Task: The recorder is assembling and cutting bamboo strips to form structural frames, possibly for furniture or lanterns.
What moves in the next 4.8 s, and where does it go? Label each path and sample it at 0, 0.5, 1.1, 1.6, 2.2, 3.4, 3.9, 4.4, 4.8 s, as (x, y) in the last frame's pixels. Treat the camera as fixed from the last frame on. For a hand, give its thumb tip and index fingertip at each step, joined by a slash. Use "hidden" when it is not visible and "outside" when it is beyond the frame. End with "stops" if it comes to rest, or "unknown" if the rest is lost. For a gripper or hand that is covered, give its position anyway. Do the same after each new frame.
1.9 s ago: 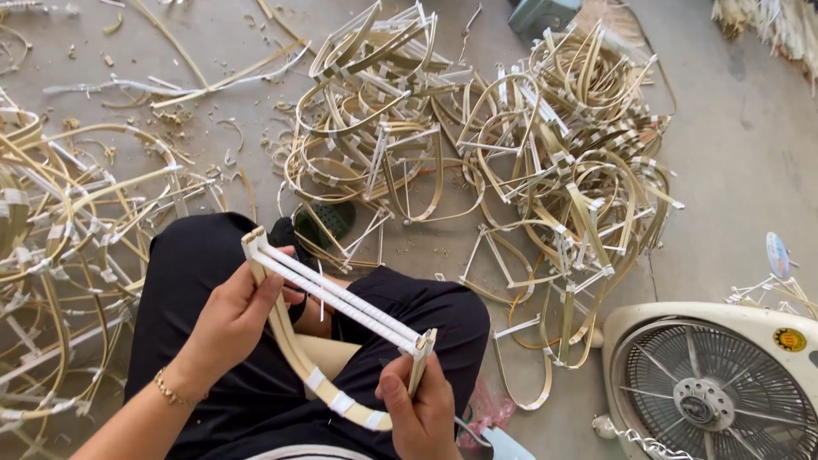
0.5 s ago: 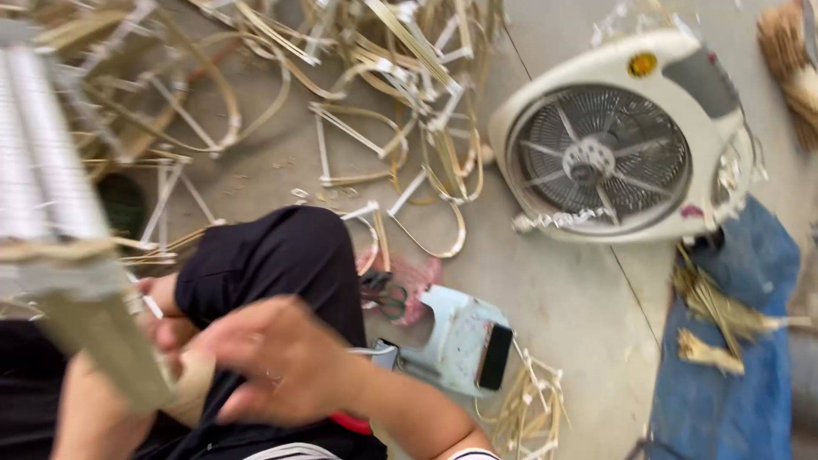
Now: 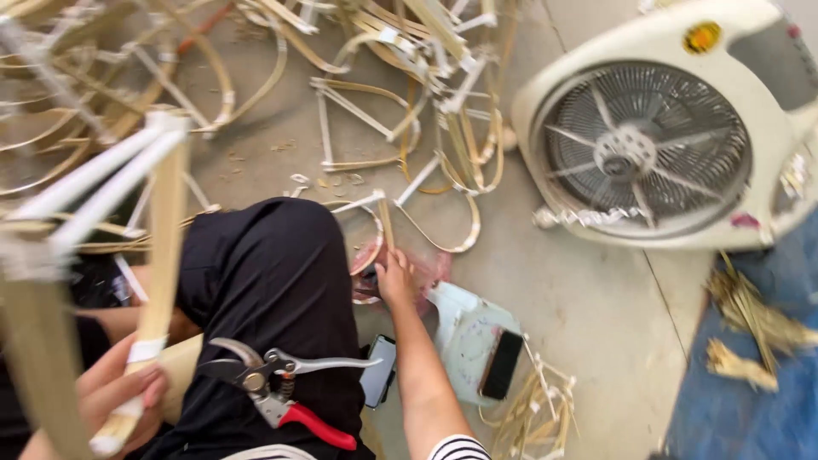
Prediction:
U-shaped bamboo frame with white crossbars: (89, 287) (211, 282) (236, 281) (224, 276) (274, 295) hidden hidden hidden hidden
U-shaped bamboo frame with white crossbars: (367, 230) (367, 230) (367, 230) (367, 230) (367, 230) (367, 230) (394, 206) (410, 136) outside
small dark gray sanding pad: (373, 272) (388, 274) (182, 285) (181, 216) (195, 312) (419, 225) (435, 262) hidden hidden
left hand: (147, 377)/(160, 339) (180, 368)/(198, 323) (191, 387)/(197, 325) (192, 364)/(206, 315) (94, 439)/(49, 373) unknown
right hand: (377, 267)/(386, 254) (386, 276)/(393, 255) (163, 285)/(192, 215) (169, 228)/(203, 141) (183, 311)/(183, 311) (412, 227)/(423, 216) (353, 258)/(351, 249) (475, 185)/(451, 179) (389, 228)/(365, 255)

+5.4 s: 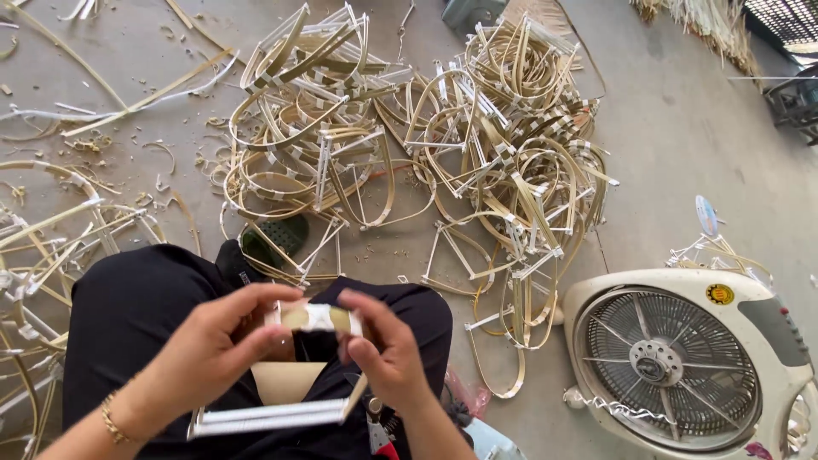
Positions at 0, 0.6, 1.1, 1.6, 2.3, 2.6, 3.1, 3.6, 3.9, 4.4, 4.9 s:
U-shaped bamboo frame with white crossbars: (291, 364) (301, 352) (307, 370) (318, 305) (289, 378) (285, 374) (274, 361) (328, 343) (312, 360) (292, 375) (197, 401)
red-handled pruning shears: (378, 428) (378, 428) (378, 428) (378, 428) (378, 428) (378, 428) (378, 428) (378, 428) (378, 428) (378, 428) (407, 408)
left hand: (282, 331)/(295, 297) (277, 329)/(273, 314) (287, 329)/(284, 316) (311, 343)/(314, 284) (279, 345)/(287, 299) (281, 329)/(280, 299) (238, 265)/(272, 279) (269, 372)/(264, 335) (235, 294)/(220, 254) (230, 280)/(239, 278) (266, 301)/(291, 300)
right hand: (354, 354)/(352, 297) (336, 330)/(329, 315) (359, 337)/(343, 321) (345, 338)/(322, 325) (333, 334)/(326, 317) (343, 327)/(333, 314) (364, 303)/(348, 286) (421, 292)/(400, 311) (414, 313)/(391, 336) (388, 396)/(377, 382) (439, 424)/(439, 409)

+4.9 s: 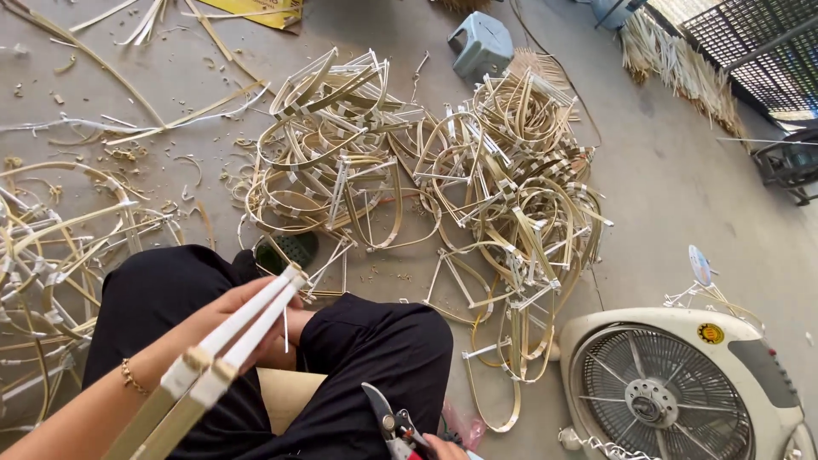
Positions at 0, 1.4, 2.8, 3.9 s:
U-shaped bamboo frame with white crossbars: (211, 377) (344, 416) (277, 355) (317, 405)
red-handled pruning shears: (399, 434) (397, 412) (398, 322) (391, 369)
left hand: (275, 298)/(299, 301) (348, 369)/(328, 401) (263, 290)/(268, 263) (318, 358)/(294, 382)
right hand: (431, 453)/(431, 436) outside/(388, 392) (362, 370)/(369, 332) (386, 437)/(383, 403)

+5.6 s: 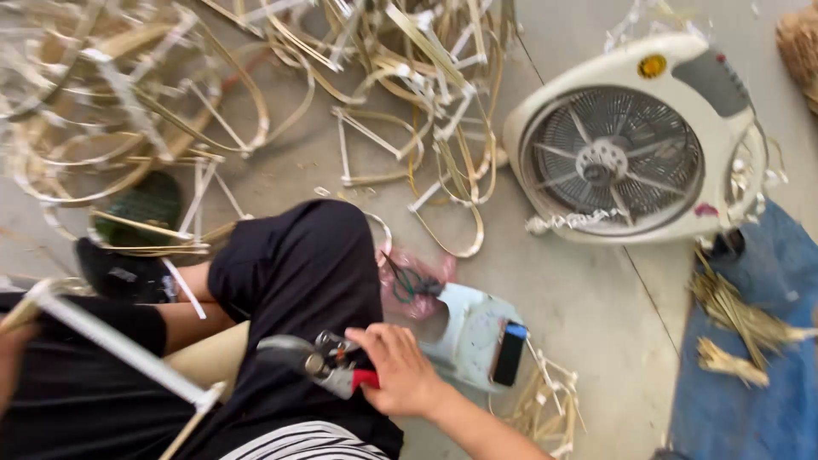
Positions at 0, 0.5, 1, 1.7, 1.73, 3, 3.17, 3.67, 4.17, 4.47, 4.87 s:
U-shaped bamboo frame with white crossbars: (109, 377) (100, 343) (92, 312) (243, 267) (259, 276) (304, 285) (301, 279) (166, 305) outside outside outside
U-shaped bamboo frame with white crossbars: hidden hidden hidden hidden hidden hidden hidden hidden (155, 256) (155, 256) (117, 207)
red-handled pruning shears: (330, 367) (328, 385) stops
small dark gray sanding pad: hidden (424, 297) (429, 267) (214, 298) (220, 276) (229, 301) (282, 196) (366, 213) hidden hidden hidden
right hand: (364, 388)/(352, 334) (422, 301)/(421, 294) (425, 275)/(425, 260) (210, 293)/(234, 238) (214, 268)/(244, 214) (201, 312)/(213, 288) (240, 221)/(274, 181) (350, 217)/(350, 200) (330, 204)/(332, 187) (205, 282)/(202, 261) (192, 234)/(165, 219)

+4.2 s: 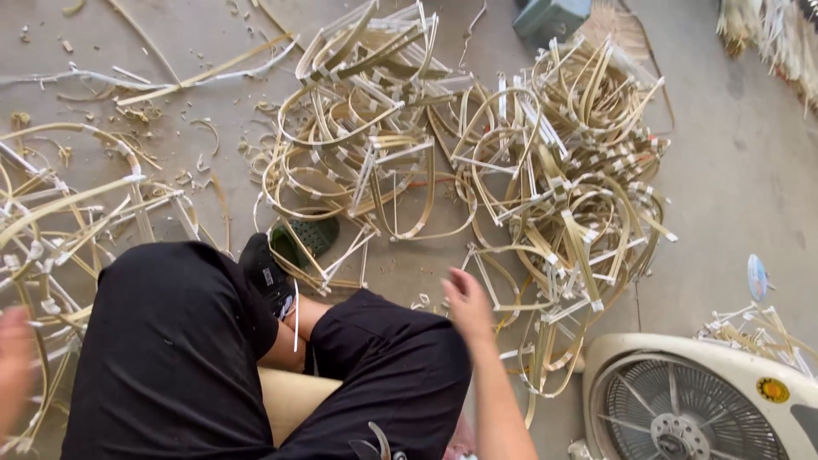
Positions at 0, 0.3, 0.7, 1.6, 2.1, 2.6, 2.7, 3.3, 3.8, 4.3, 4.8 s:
U-shaped bamboo frame with white crossbars: (186, 215) (103, 146) stops
U-shaped bamboo frame with white crossbars: (304, 256) (304, 256) (325, 216) (417, 315) (385, 322) (326, 390) (327, 388) (348, 386) (352, 371) (310, 283) (396, 329)
small dark gray sanding pad: hidden hidden hidden hidden hidden hidden hidden hidden hidden (425, 374) (351, 345)
left hand: (114, 334)/(83, 293) (230, 368)/(215, 327) (232, 354)/(223, 315) (321, 278)/(338, 245) (296, 296)/(314, 282) (305, 288)/(305, 308) (305, 286)/(303, 308) (302, 406)/(312, 338) (307, 388)/(318, 377) (275, 339)/(277, 353) (330, 370)/(343, 342)
right hand: (442, 289)/(448, 276) (307, 292)/(314, 273) (355, 264)/(345, 242) (586, 385)/(546, 313) (418, 413)/(415, 405) outside outside (395, 378)/(395, 345) (467, 342)/(470, 313) (422, 385)/(431, 371) (365, 339)/(394, 293)

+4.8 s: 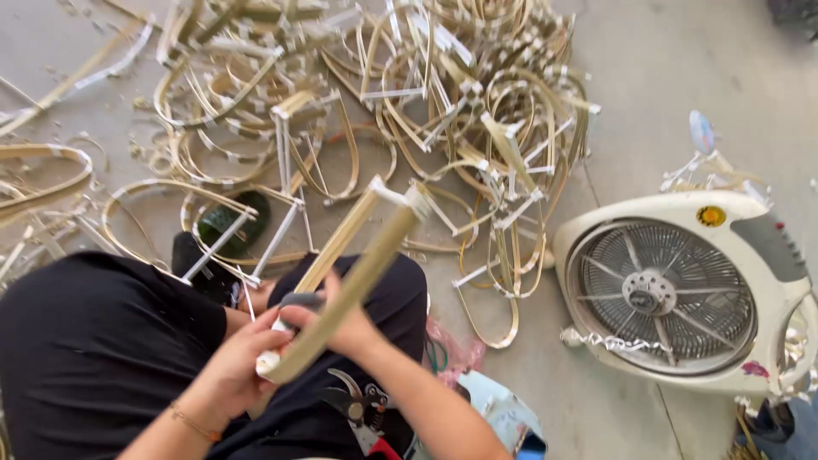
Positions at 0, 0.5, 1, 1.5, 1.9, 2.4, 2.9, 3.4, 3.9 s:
U-shaped bamboo frame with white crossbars: (343, 281) (327, 309) (341, 244) (359, 296) (333, 304) (334, 315) (285, 265) (355, 230) (266, 284)
small dark gray sanding pad: (300, 307) (344, 226) (334, 303) (365, 234) (361, 224) (284, 324) (309, 264) (356, 293) hidden
left hand: (285, 335)/(295, 308) (249, 360)/(261, 341) (214, 326)/(239, 291) (262, 364)/(286, 330) (263, 367)/(286, 348) (268, 361)/(286, 343) (266, 352)/(282, 347) (283, 388)/(313, 357) (260, 293)/(267, 244)
right hand: (310, 297)/(332, 249) (323, 243)/(350, 216) (325, 287)/(317, 286) (332, 247)/(349, 226) (316, 254)/(340, 232) (268, 328)/(279, 303) (296, 274)/(309, 241) (344, 282)/(350, 298) (441, 336)/(448, 327)

